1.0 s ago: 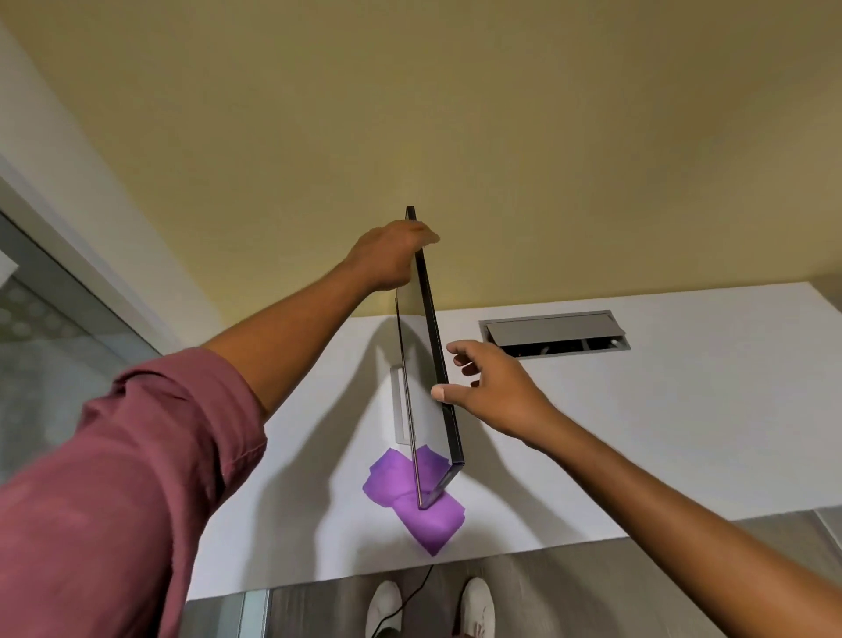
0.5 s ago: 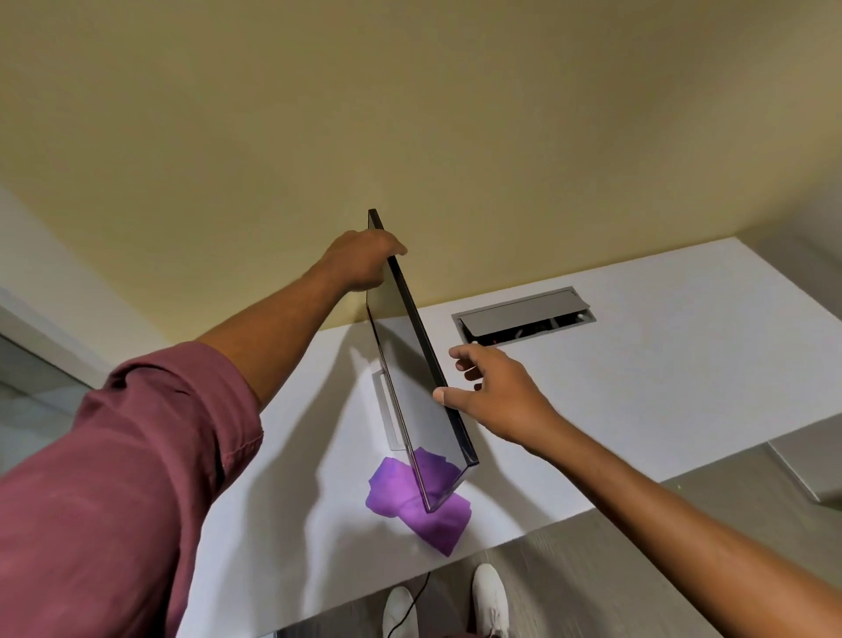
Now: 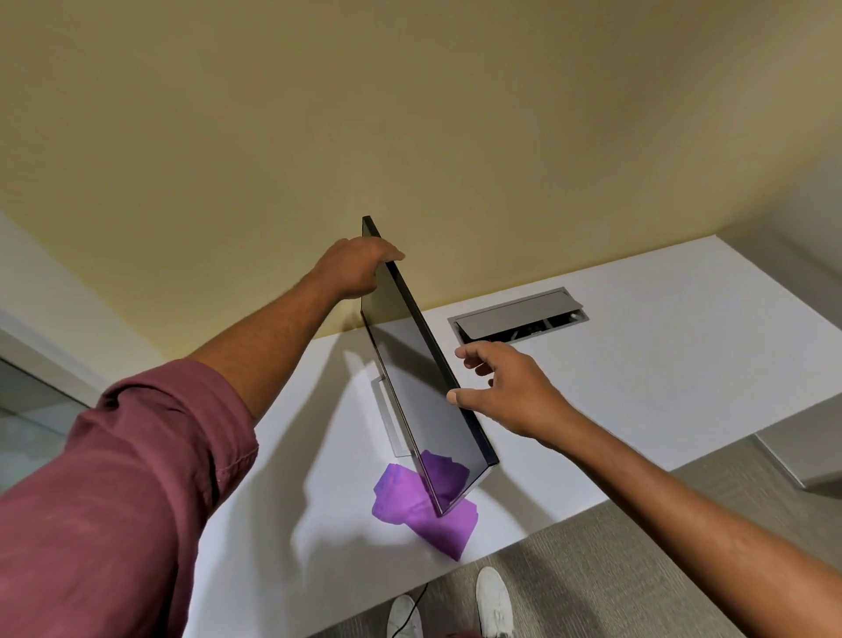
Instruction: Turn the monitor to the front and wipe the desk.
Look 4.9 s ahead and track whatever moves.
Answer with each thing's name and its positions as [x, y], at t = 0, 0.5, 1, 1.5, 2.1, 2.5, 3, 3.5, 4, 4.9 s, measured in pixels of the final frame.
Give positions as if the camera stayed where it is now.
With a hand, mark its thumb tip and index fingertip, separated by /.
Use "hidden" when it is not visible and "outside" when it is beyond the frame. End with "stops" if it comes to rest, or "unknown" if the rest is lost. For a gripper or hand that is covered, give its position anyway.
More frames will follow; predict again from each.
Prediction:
black computer monitor: [417, 370] [422, 370] [426, 371] [419, 368] [415, 365] [407, 361] stops
left hand: [357, 274]/[397, 255] [346, 281]/[388, 258] [326, 292]/[365, 270] [306, 318]/[336, 299] [295, 345]/[330, 308] [287, 355]/[321, 330] [289, 370]/[319, 352] [297, 375]/[326, 343] [365, 385]/[370, 367] [381, 512]/[372, 515]
right hand: [452, 393]/[460, 351] [471, 388]/[477, 347] [493, 375]/[494, 337] [503, 354]/[502, 319] [509, 329]/[509, 296] [505, 307]/[507, 278] [496, 291]/[498, 265] [494, 286]/[493, 263] [473, 386]/[476, 339] [423, 571]/[414, 504]

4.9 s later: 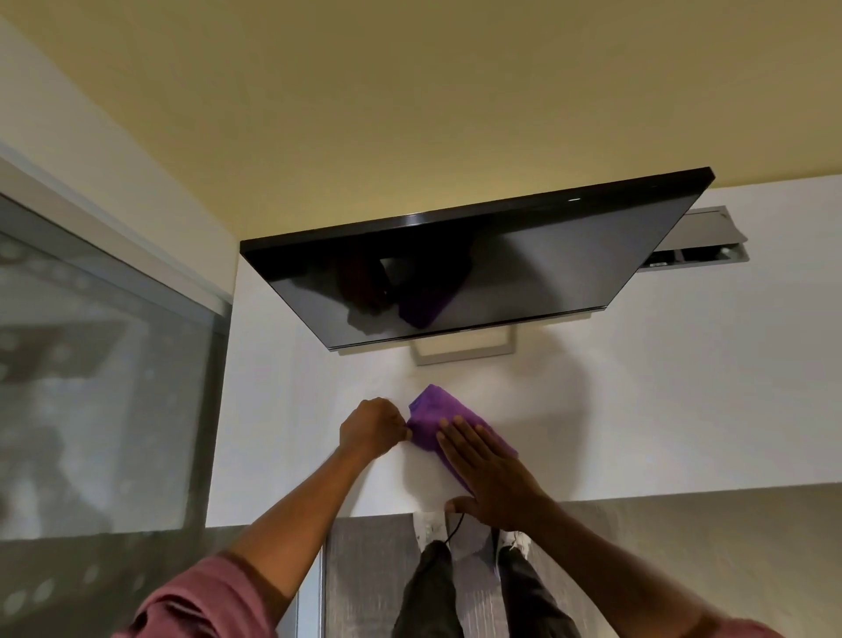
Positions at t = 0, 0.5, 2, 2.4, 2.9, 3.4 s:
purple cloth: [458, 433] [447, 430] [642, 406] [778, 373] [774, 358] [781, 357]
left hand: [411, 433]/[400, 433] [396, 398]/[395, 404] [579, 362]/[582, 349] [708, 350]/[707, 332] [729, 337]/[718, 316] [726, 336]/[711, 313]
right hand: [441, 504]/[447, 435] [434, 487]/[440, 423] [631, 417]/[628, 363] [772, 375]/[768, 330] [764, 355]/[766, 322] [746, 355]/[770, 316]

